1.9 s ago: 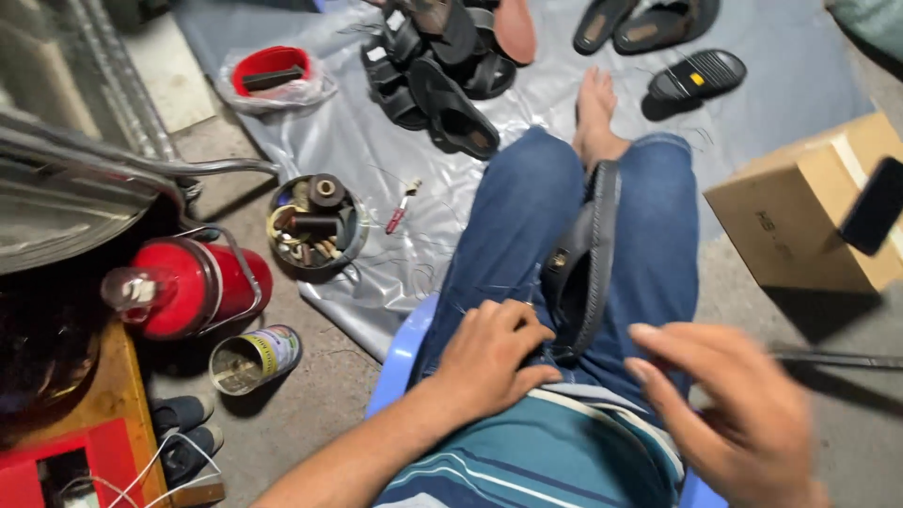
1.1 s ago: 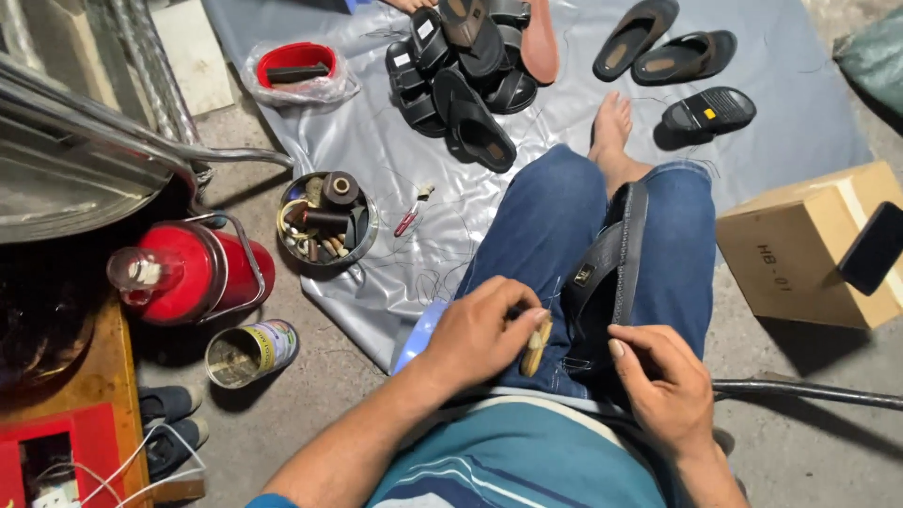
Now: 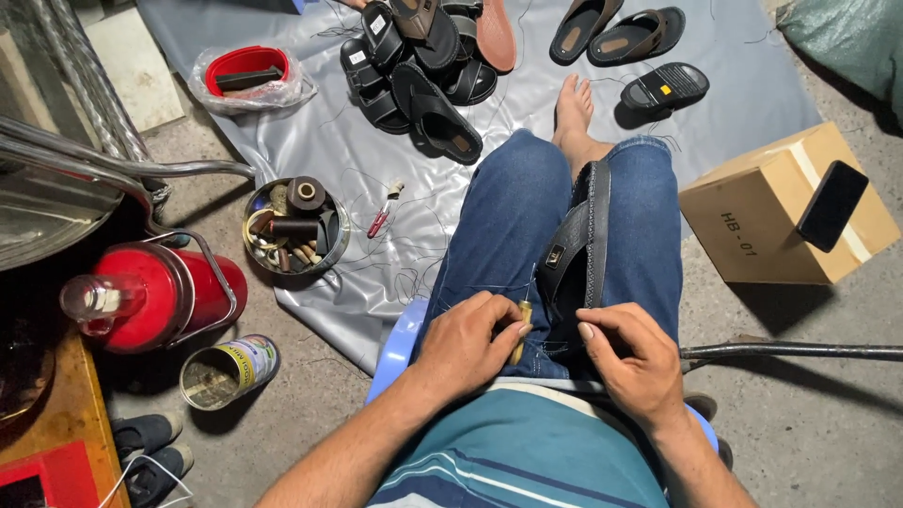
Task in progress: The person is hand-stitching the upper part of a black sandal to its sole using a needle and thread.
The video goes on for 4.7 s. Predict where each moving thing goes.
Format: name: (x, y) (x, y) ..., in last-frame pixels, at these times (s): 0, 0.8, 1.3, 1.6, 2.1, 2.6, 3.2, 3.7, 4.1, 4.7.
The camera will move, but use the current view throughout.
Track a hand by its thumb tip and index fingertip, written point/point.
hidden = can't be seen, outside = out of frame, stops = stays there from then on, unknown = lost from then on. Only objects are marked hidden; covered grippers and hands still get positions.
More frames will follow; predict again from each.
black thong sandal with stitched sole: (576, 257) (576, 257) (576, 257) (576, 257) (576, 257) (533, 260) (576, 252) (579, 250) (576, 253) (585, 214)
wooden-handled stitching awl: (519, 333) (508, 337) (508, 337) (508, 337) (501, 341) (502, 339) (517, 331) (519, 335) (497, 332) (555, 296)
blue plastic chair: (398, 346) (403, 334) (415, 302) (400, 344) (395, 360) stops
left hand: (523, 325)/(514, 322) (422, 328)/(418, 311) (411, 331)/(412, 315) (405, 323)/(409, 316) (502, 307)/(492, 293) (533, 351)/(505, 316) (544, 341)/(527, 303) (539, 350)/(527, 297) (510, 341)/(511, 306) (566, 308)/(562, 291)
right hand: (585, 325)/(582, 314) (696, 394)/(701, 381) (665, 330)/(679, 329) (667, 326)/(675, 318) (613, 256)/(603, 231) (559, 312)/(570, 253) (598, 295)/(616, 239) (600, 283)/(607, 238) (611, 263)/(606, 235) (572, 293)/(552, 261)

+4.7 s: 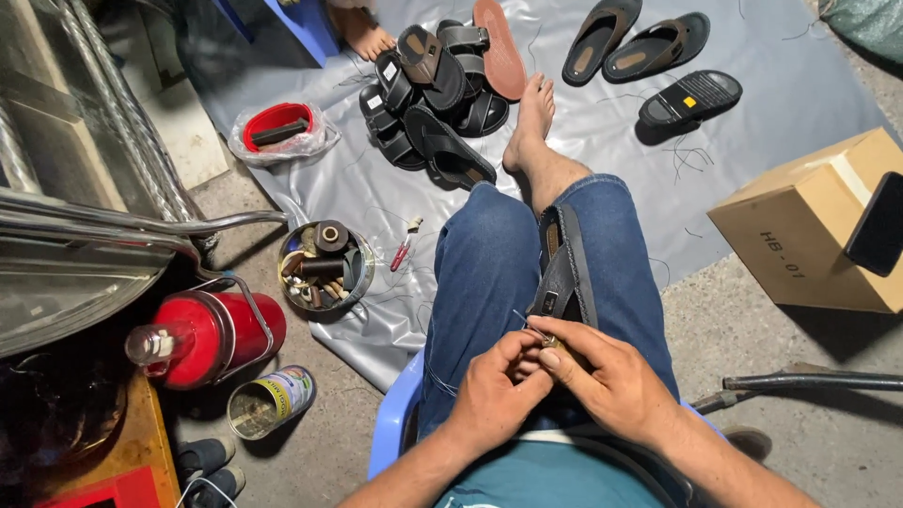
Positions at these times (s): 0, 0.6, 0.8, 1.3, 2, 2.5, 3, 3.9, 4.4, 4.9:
black thong sandal with stitched sole: (563, 275) (552, 297) (556, 296) (550, 289) (545, 292) (563, 295) (569, 280) (585, 270) stops
wooden-handled stitching awl: (552, 347) (629, 359) (621, 370) (642, 332) (627, 366) (820, 276) hidden hidden outside (820, 399)
cardboard box marked HB-01: (811, 223) (811, 223) (811, 223) (811, 223) (811, 223) (811, 223) (840, 214) (855, 229) (839, 242) (810, 263)
black smartphone: (878, 226) (878, 226) (878, 226) (878, 226) (878, 226) (878, 226) (899, 211) (840, 270) stops
thin sewing thread: (444, 384) (444, 384) (444, 384) (444, 384) (540, 380) hidden hidden hidden hidden hidden
left hand: (551, 368)/(549, 348) (571, 410)/(563, 376) (575, 401)/(567, 365) (576, 388)/(563, 353) (569, 379)/(569, 367) (572, 383)/(571, 369) (554, 359)/(567, 355) (576, 349)/(580, 346) (600, 386)/(573, 347) (599, 386)/(578, 343)
right hand: (549, 358)/(533, 322) (614, 378)/(591, 344) (592, 381)/(585, 348) (606, 353)/(595, 317) (631, 394)/(594, 358) (811, 272)/(802, 264) (857, 199)/outside (788, 243)/(799, 209) outside (850, 319)/(839, 343)

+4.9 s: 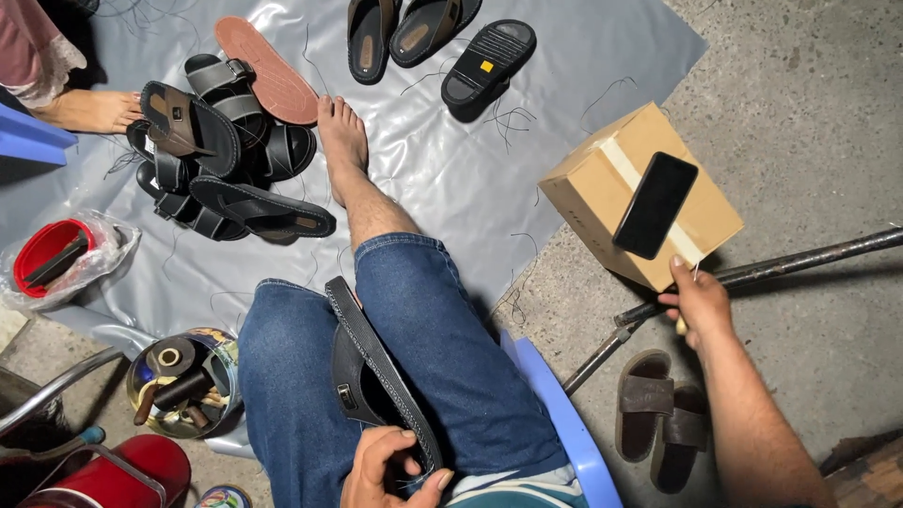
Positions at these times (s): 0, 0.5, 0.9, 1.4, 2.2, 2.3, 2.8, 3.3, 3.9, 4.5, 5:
black thong sandal with stitched sole: (378, 378) (380, 380) (384, 376) (385, 377) (369, 377) (369, 376) (375, 367) (385, 355) (375, 365) stops
wooden-handled stitching awl: (684, 319) (730, 240) hidden hidden (438, 464) (436, 455) (452, 450) (468, 433) (454, 449) (468, 467) (468, 467)
cardboard box marked HB-01: (639, 198) (641, 188) (626, 192) (626, 202) (628, 181) stops
thin sewing thread: hidden hidden hidden hidden (419, 457) (425, 453) (439, 440) (370, 462) (368, 475) outside hidden
left hand: (452, 467)/(413, 438) (445, 475)/(410, 440) (443, 478)/(415, 439) (437, 478)/(407, 439) outside/(382, 497) outside/(384, 500) (401, 499)/(397, 489) (424, 477)/(420, 468) (409, 492)/(403, 485) (232, 392)/(228, 379) (279, 296)/(271, 299)
right hand: (676, 256)/(678, 274) (682, 229)/(714, 230) (584, 181)/(630, 106) (579, 216)/(613, 131) (456, 484)/(406, 461) (457, 475)/(408, 454) (472, 467)/(423, 451) (480, 447)/(446, 430) (454, 452)/(427, 450) (439, 345)/(416, 316) (208, 148)/(274, 127)

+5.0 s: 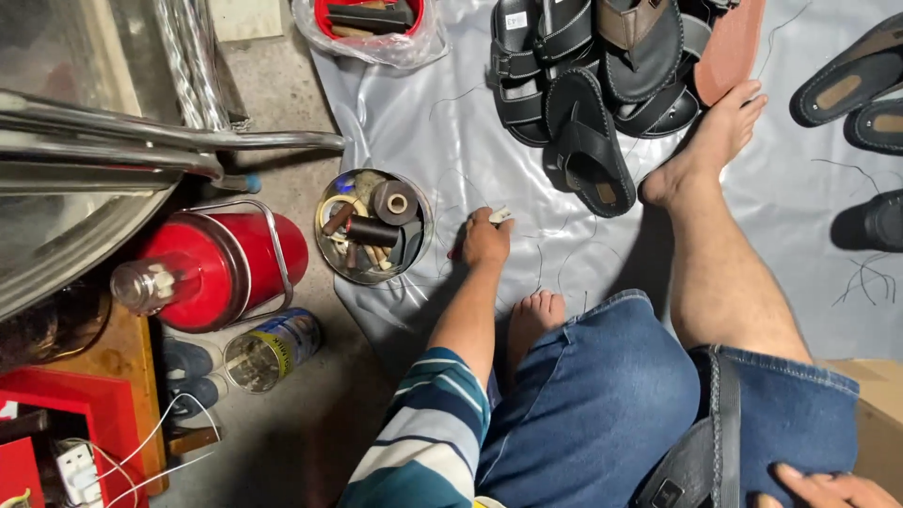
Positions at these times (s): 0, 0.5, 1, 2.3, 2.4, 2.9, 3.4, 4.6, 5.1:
black thong sandal with stitched sole: (698, 449) (698, 449) (698, 449) (698, 449) (698, 449) (698, 449) (698, 449) (698, 449) outside
white cloth finger guard: (499, 216) (661, 490) outside outside outside outside outside hidden outside
left hand: (503, 220)/(487, 212) (611, 446)/(615, 394) outside outside outside outside outside outside outside
right hand: (734, 104)/(767, 121) (849, 238)/(870, 198) outside outside outside outside outside outside outside

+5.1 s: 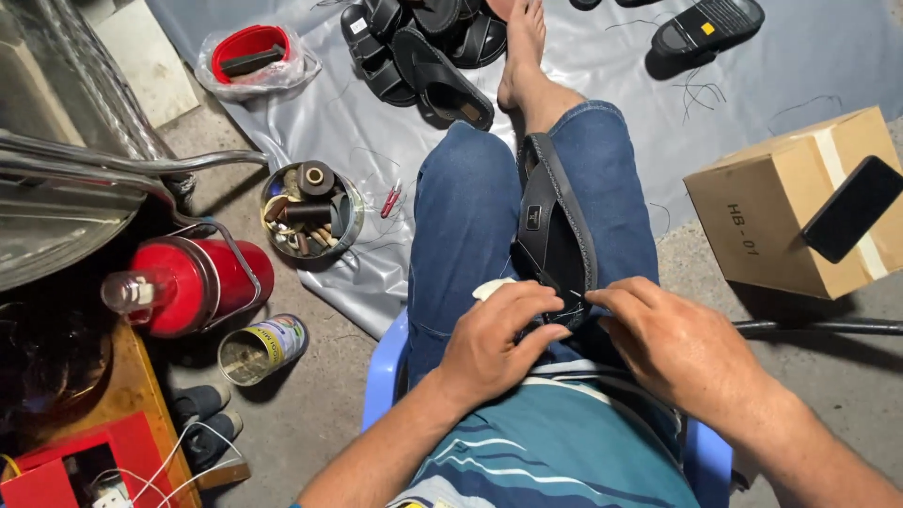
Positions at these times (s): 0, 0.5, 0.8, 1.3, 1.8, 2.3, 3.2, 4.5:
wooden-handled stitching awl: (600, 309) (604, 302) hidden hidden hidden (658, 314) (652, 331) (632, 303)
thin sewing thread: (569, 306) (568, 312) (582, 304) (580, 306) (588, 306) (589, 303) (590, 321) (573, 304)
left hand: (563, 330)/(559, 304) (552, 326)/(557, 313) (569, 319)/(578, 315) (568, 318)/(594, 288) (571, 304)/(597, 278) (545, 314)/(559, 280) (550, 325)/(550, 331) (501, 359)/(516, 369)
right hand: (604, 329)/(592, 298) (626, 331)/(600, 293) (611, 331)/(595, 297) (611, 332)/(592, 291) (650, 360)/(610, 304) (611, 325)/(603, 303) (639, 313)/(631, 328) (593, 299)/(586, 297)

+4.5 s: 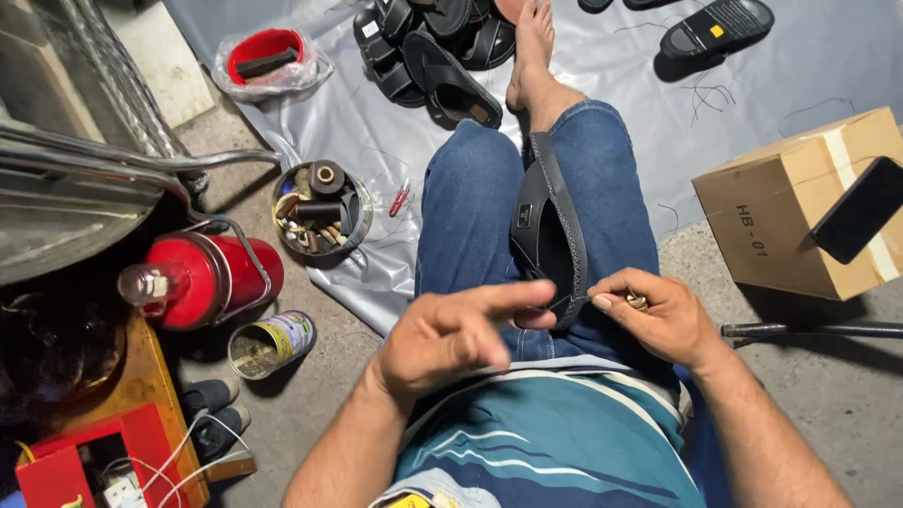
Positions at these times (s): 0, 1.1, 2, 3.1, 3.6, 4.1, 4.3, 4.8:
wooden-handled stitching awl: (635, 301) (610, 305) (609, 298) (648, 302) (656, 308) (646, 279) (642, 288) (631, 309)
thin sewing thread: (576, 298) (498, 285) (460, 293) (599, 294) (598, 308) (569, 293) (617, 282) (571, 303)
left hand: (503, 347)/(517, 356) (387, 268)/(384, 247) (583, 311)/(580, 301) (565, 293)/(591, 269) (560, 321)/(569, 268) (526, 296)/(535, 264) (525, 294)/(536, 278) (499, 332)/(521, 349)
right hand: (596, 296)/(590, 293) (628, 328)/(589, 291) (615, 313)/(594, 291) (682, 337)/(638, 289) (614, 313)/(614, 322) (633, 268)/(630, 264) (671, 260)/(679, 235) (599, 311)/(588, 302)

